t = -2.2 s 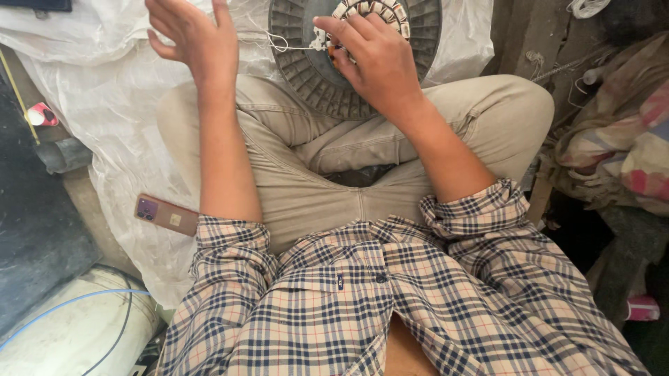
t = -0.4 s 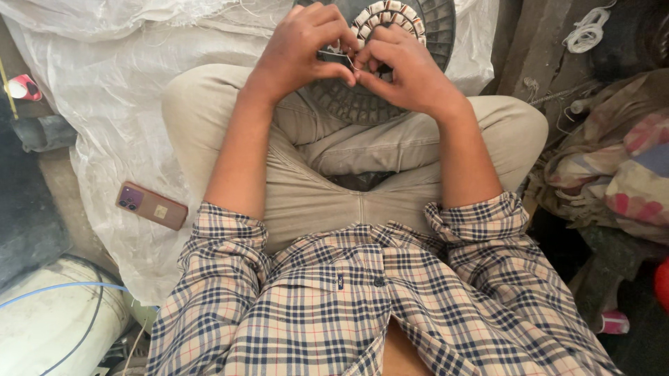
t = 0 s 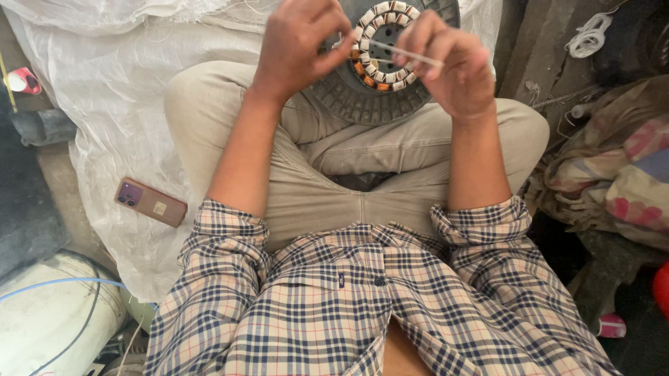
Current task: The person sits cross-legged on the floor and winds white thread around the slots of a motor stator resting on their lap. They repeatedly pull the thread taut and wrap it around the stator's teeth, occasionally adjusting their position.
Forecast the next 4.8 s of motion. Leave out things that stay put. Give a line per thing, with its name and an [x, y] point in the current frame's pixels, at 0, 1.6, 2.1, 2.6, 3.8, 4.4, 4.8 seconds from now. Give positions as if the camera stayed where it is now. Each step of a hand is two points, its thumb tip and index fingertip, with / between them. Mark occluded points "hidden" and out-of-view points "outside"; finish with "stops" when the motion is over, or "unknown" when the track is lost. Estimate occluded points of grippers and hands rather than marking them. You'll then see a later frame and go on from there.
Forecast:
white thread: [389, 48] [339, 27] [253, 29] hidden [307, 53] [329, 23] [326, 26]
left hand: [346, 31]/[335, 30] outside/[278, 8] outside unknown
right hand: [481, 56]/[429, 82] [422, 36]/[420, 52] [607, 2]/[571, 10] [363, 49]/[358, 13] [358, 74]/[372, 73] [419, 27]/[410, 44] [422, 22]/[419, 45]

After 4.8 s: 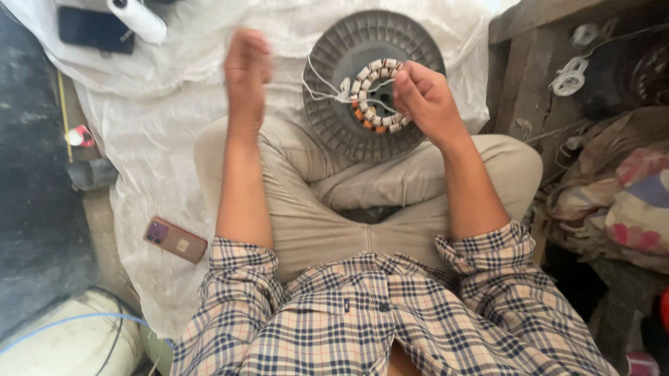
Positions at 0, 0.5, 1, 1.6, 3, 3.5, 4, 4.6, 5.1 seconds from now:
white thread: [319, 84] [336, 85] [334, 57] [322, 75] [310, 93] [315, 97] [346, 94] [343, 103] [341, 98]
left hand: [268, 44]/[273, 48] [357, 108]/[350, 100] [148, 49]/[166, 51] [123, 53]/[147, 57] [293, 62]/[272, 39] [304, 76]/[291, 56] [343, 103]/[337, 98] [341, 112]/[337, 101] [337, 108]/[332, 100]
right hand: [399, 76]/[400, 94] [369, 100]/[369, 108] [473, 55]/[460, 71] [503, 43]/[493, 69] [357, 97]/[360, 93] [349, 102]/[346, 92] [356, 91]/[357, 79] [351, 90]/[356, 87] [338, 113]/[351, 102]

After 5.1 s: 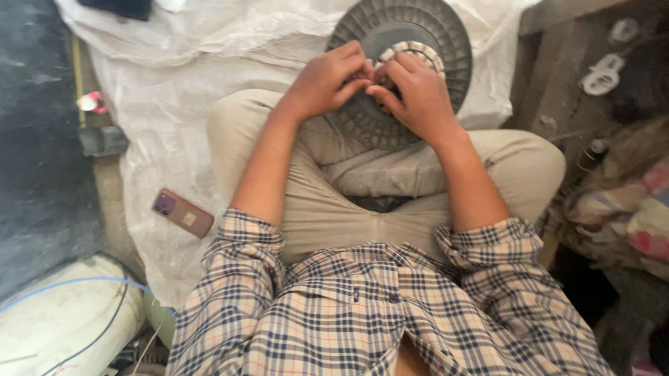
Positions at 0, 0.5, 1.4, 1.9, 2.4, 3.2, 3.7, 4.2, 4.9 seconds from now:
white thread: [373, 73] [396, 81] [370, 54] [311, 55] [286, 68] [290, 62] [275, 67] [303, 67] [364, 67]
left hand: [368, 85]/[363, 75] [374, 82]/[367, 74] [325, 23]/[324, 34] [195, 9]/[207, 31] [165, 17]/[163, 8] [201, 15]/[193, 9] [167, 19]/[137, 17] unknown
right hand: [369, 89]/[383, 78] [482, 67]/[427, 102] [558, 91]/[458, 103] outside outside/[650, 31] [566, 14]/[546, 16] [400, 77]/[399, 44] [378, 73]/[377, 38] [387, 60]/[390, 53]

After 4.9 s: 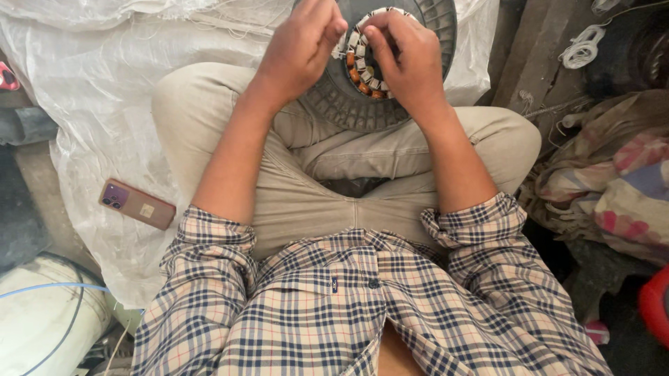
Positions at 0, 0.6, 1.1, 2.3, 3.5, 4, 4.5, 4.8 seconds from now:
white thread: [341, 40] [347, 40] [355, 39] [346, 45] [257, 28] [284, 38] [296, 44] [318, 48]
left hand: [350, 38]/[337, 26] [346, 38]/[338, 30] [351, 47]/[349, 35] [337, 35]/[345, 23] unknown
right hand: [365, 32]/[369, 24] [358, 51]/[363, 32] [363, 45]/[366, 28] [351, 59]/[358, 60] outside [380, 40]/[384, 33] [352, 46]/[344, 20] [351, 49]/[344, 30]

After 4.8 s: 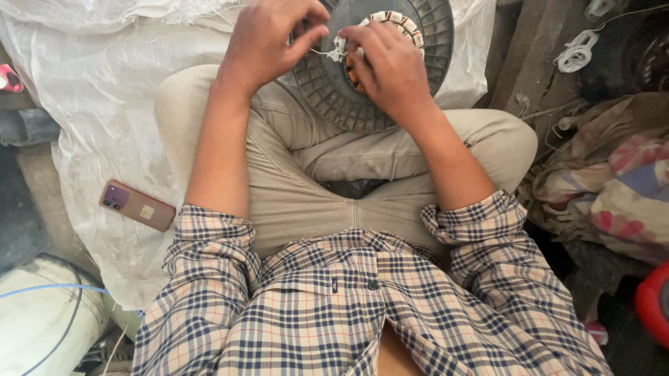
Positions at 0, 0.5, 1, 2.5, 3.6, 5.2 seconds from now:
white thread: [319, 51] [340, 45] [342, 47] [365, 43] [337, 29] [360, 48]
left hand: [322, 32]/[317, 23] [338, 45]/[332, 39] [340, 52]/[331, 38] [360, 53]/[345, 57] [325, 28]/[312, 1] [336, 45]/[328, 31]
right hand: [351, 52]/[345, 33] [363, 40]/[361, 33] [349, 62]/[350, 37] [383, 66]/[352, 46] [402, 33]/[384, 56] [396, 51]/[391, 70]

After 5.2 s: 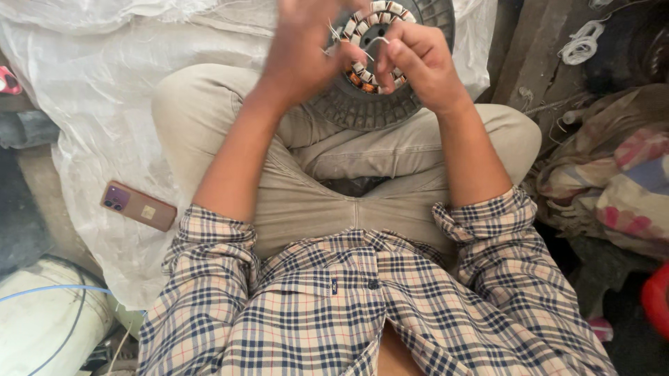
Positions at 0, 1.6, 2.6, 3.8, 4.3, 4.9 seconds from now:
white thread: [361, 44] hidden [324, 24] [313, 27] [314, 32] [330, 33]
right hand: [397, 46]/[392, 66] [330, 82]/[348, 3] [355, 87]/[366, 0] [412, 42]/[416, 25] [510, 68]/[512, 37] [477, 84]/[456, 70]

